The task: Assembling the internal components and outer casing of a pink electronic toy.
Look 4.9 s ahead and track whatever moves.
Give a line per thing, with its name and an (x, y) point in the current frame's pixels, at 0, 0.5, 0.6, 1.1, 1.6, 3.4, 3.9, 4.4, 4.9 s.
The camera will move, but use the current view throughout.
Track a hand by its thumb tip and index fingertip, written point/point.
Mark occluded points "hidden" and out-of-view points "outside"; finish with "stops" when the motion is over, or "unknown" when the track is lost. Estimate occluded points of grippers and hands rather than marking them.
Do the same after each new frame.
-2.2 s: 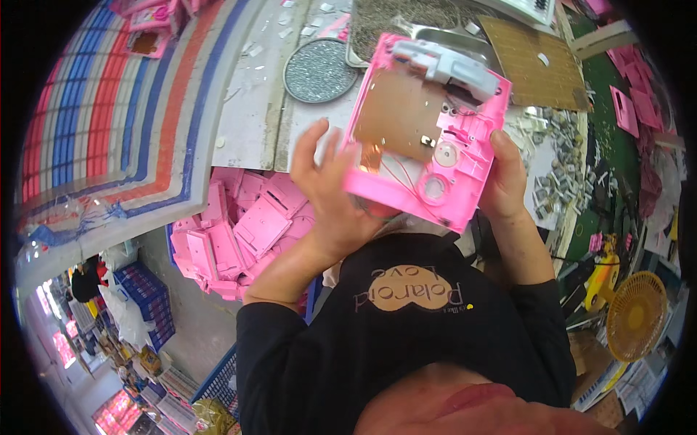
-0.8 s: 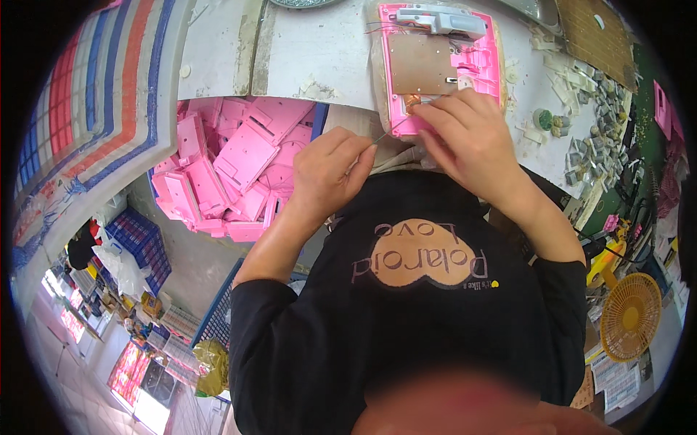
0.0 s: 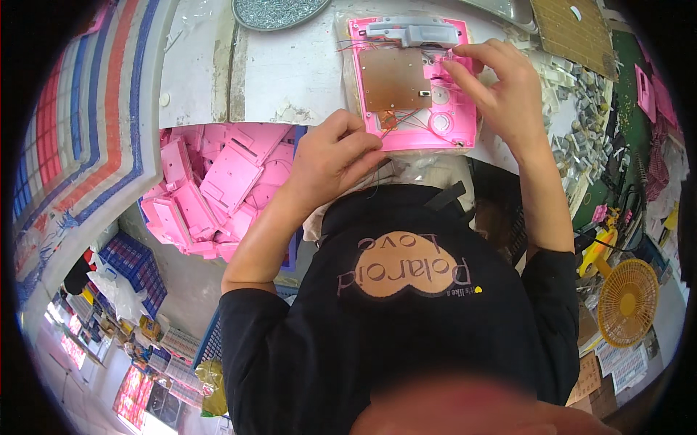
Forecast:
pink toy casing with circuit board: (414, 83) (413, 84) (416, 86) (416, 109) (414, 91) (420, 86) (429, 87) (425, 83) (415, 83)
left hand: (378, 156)/(376, 144) (423, 79)/(423, 69) (425, 65)/(423, 56) (428, 79)/(424, 76) (415, 80)/(398, 56) (415, 80)/(422, 67) (411, 93)/(423, 75) (399, 88)/(418, 64) (369, 99)/(381, 79)
right hand: (452, 65)/(460, 58) (458, 79)/(457, 69) (458, 78)/(459, 66) (439, 96)/(443, 86) (438, 96)/(437, 82) (457, 75)/(439, 62) (519, 88)/(507, 72) (605, 123)/(606, 113) (587, 103)/(586, 89)

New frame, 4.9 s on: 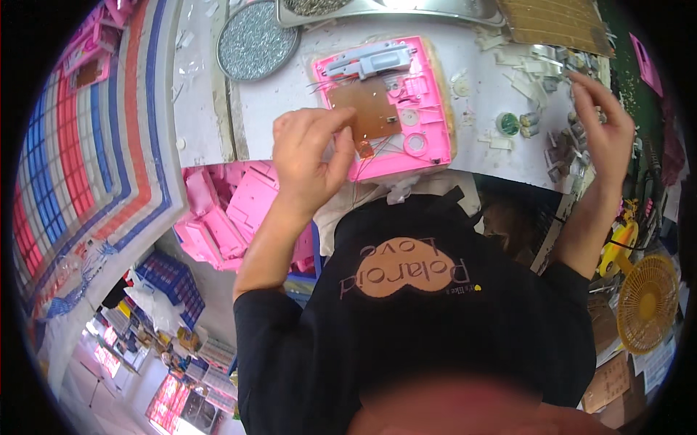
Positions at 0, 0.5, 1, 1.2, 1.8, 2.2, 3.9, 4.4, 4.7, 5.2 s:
pink toy casing with circuit board: (383, 109) (382, 104) (396, 107) (411, 106) (402, 103) (403, 104) (384, 106) stops
left hand: (346, 132)/(349, 113) (378, 163)/(377, 150) (396, 112)/(393, 100) (411, 97)/(404, 92) (396, 82)/(388, 89) (397, 86)/(388, 92) (350, 138)/(359, 116) (369, 167)/(378, 152) (385, 159)/(390, 146) (394, 139)/(387, 139)
right hand: (576, 88)/(573, 72) (524, 72)/(520, 56) (483, 56)/(477, 46) (487, 65)/(484, 53) (502, 79)/(497, 66) (501, 81)/(496, 68) unknown

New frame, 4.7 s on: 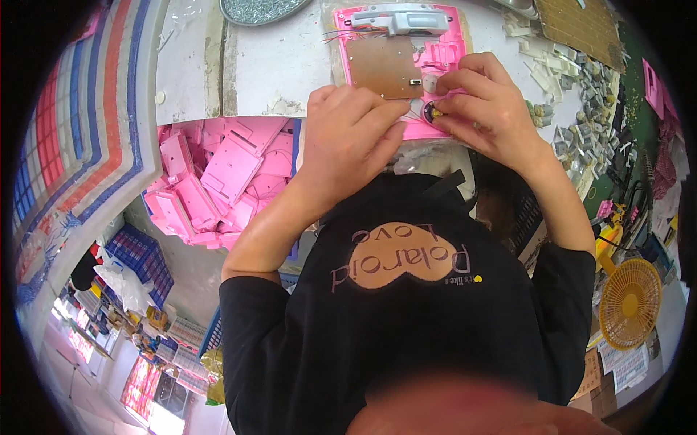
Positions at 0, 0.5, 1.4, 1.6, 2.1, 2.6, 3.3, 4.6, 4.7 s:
white plastic latch: hidden hidden (525, 100) (548, 88) (491, 122) (520, 143) (444, 86) hidden hidden
small metal spring: hidden hidden hidden hidden (446, 109) (486, 147) hidden hidden hidden
left hand: (396, 126)/(405, 112) (411, 105)/(404, 104) outside outside (429, 108)/(451, 109) (448, 80)/(445, 74) (415, 65)/(410, 62) (528, 96)/(524, 71) (540, 100)/(532, 73)
right hand: (445, 119)/(445, 105) (462, 105)/(467, 89) (513, 108)/(520, 95) (529, 102)/(542, 85) (492, 141)/(489, 116) (525, 154)/(514, 128) (467, 102)/(456, 77) (557, 101)/(565, 88) (552, 105)/(562, 91)

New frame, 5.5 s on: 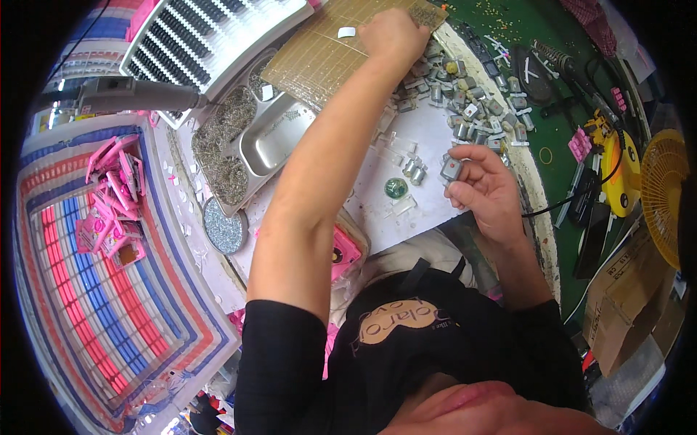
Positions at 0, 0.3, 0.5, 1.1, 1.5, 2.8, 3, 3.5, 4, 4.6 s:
small silver motor: (452, 169) (469, 170) (478, 173) (423, 172) (402, 177) (344, 258) (343, 264) (345, 252) (322, 206) (321, 203)
tiny white motor gear: hidden hidden hidden hidden (323, 199) (331, 269) (331, 267) (333, 260) hidden hidden
left hand: (413, 29)/(407, 28) (425, 20)/(411, 20) (437, 11)/(418, 10) (429, 13)/(416, 12) (321, 212)/(320, 205) (333, 270)/(319, 267) (331, 271)/(322, 269) (336, 268)/(318, 265) (350, 265)/(335, 250) (311, 249)/(303, 254)
right hand: (451, 189)/(448, 151) (467, 189)/(466, 153) (474, 190)/(475, 152) (433, 185)/(418, 163) (408, 177)/(387, 168) (347, 266)/(323, 258) (351, 271)/(324, 266) (353, 255)/(328, 253) (327, 208)/(308, 200) (326, 207)/(312, 197)

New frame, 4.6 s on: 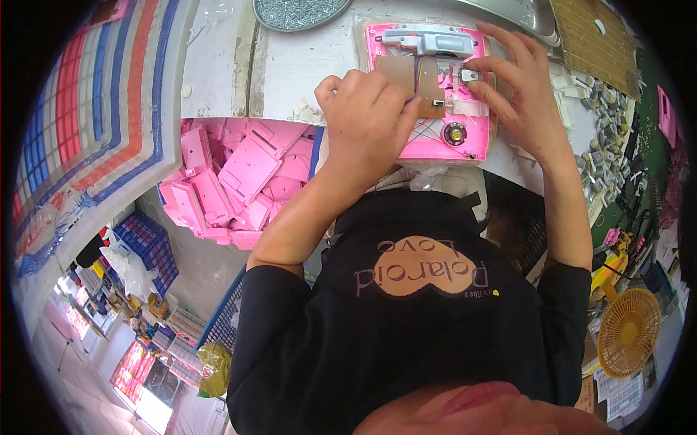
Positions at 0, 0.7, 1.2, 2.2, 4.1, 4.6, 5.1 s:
left hand: (411, 103)/(402, 100) (385, 94)/(380, 84) (460, 73)/(470, 60) (454, 87)/(455, 81) (456, 82)/(452, 83) (461, 83)/(453, 81) (463, 83)/(455, 80)
right hand: (477, 84)/(474, 62) (424, 71)/(416, 59) (470, 79)/(474, 69) (647, 283)/(648, 265) (530, 167)/(545, 150) (520, 166)/(532, 154) (533, 171)/(551, 155)

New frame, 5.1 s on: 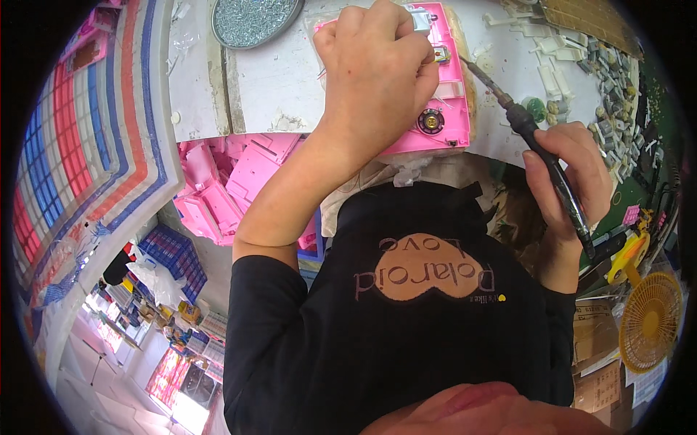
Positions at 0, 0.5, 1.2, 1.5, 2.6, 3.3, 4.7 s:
black soldering iron: (536, 144) (537, 137) (530, 121) (523, 123) (550, 108) (449, 11) (510, 103)
left hand: (430, 64)/(419, 62) (428, 61)/(422, 59) (427, 57)/(427, 55) (428, 58)/(428, 56) (342, 65)/(336, 58) (391, 47)/(389, 44) (388, 52)/(378, 53)
right hand: (524, 151)/(541, 131) (527, 147)/(545, 127) (521, 132)/(531, 109) (512, 134)/(526, 112) (552, 132)/(567, 109) (417, 37)/outside (501, 116)/(506, 87)

